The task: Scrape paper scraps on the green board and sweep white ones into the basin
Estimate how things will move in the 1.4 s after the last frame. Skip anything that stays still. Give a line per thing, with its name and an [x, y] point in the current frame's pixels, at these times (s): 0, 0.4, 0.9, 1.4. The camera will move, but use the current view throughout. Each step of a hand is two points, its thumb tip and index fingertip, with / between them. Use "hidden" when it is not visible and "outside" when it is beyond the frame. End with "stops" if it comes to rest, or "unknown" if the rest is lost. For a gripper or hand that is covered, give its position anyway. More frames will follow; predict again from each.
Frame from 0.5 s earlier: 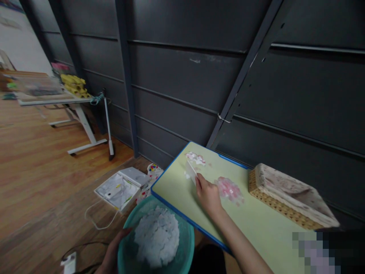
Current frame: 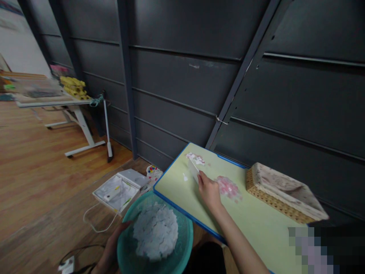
white scraper card: [193, 170] [196, 170] [185, 184] [182, 191]
small bunch of white paper scraps: [185, 177] [185, 177] [181, 185] [177, 192]
right hand: [200, 177]/[198, 172] [203, 177]/[201, 172] [197, 194]/[192, 188] [197, 204]/[190, 198]

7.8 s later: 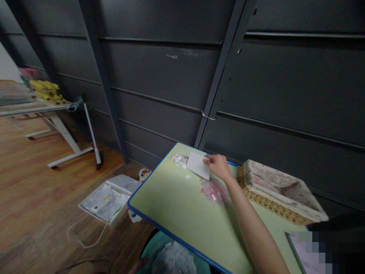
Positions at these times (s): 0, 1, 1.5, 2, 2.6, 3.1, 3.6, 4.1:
white scraper card: [198, 165] [200, 169] [194, 173] [186, 181] [189, 178] [181, 191] [168, 216] [159, 236]
teal plastic basin of white scraps: hidden hidden hidden hidden [145, 271] outside outside outside
small bunch of white paper scraps: [187, 176] [185, 175] [184, 175] [181, 180] [174, 189] [169, 197] [159, 213] hidden
right hand: [205, 161]/[203, 161] [207, 163]/[203, 163] [204, 177]/[201, 172] [198, 197]/[191, 185] [199, 191]/[194, 180] [195, 201]/[189, 194] [192, 231]/[176, 222] [181, 249]/[170, 239]

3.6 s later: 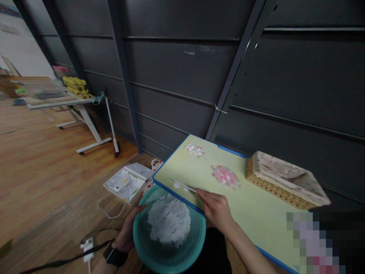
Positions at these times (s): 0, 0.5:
white scraper card: [186, 187] [181, 198]
right hand: [205, 199]/[192, 192] [198, 208]/[190, 200]

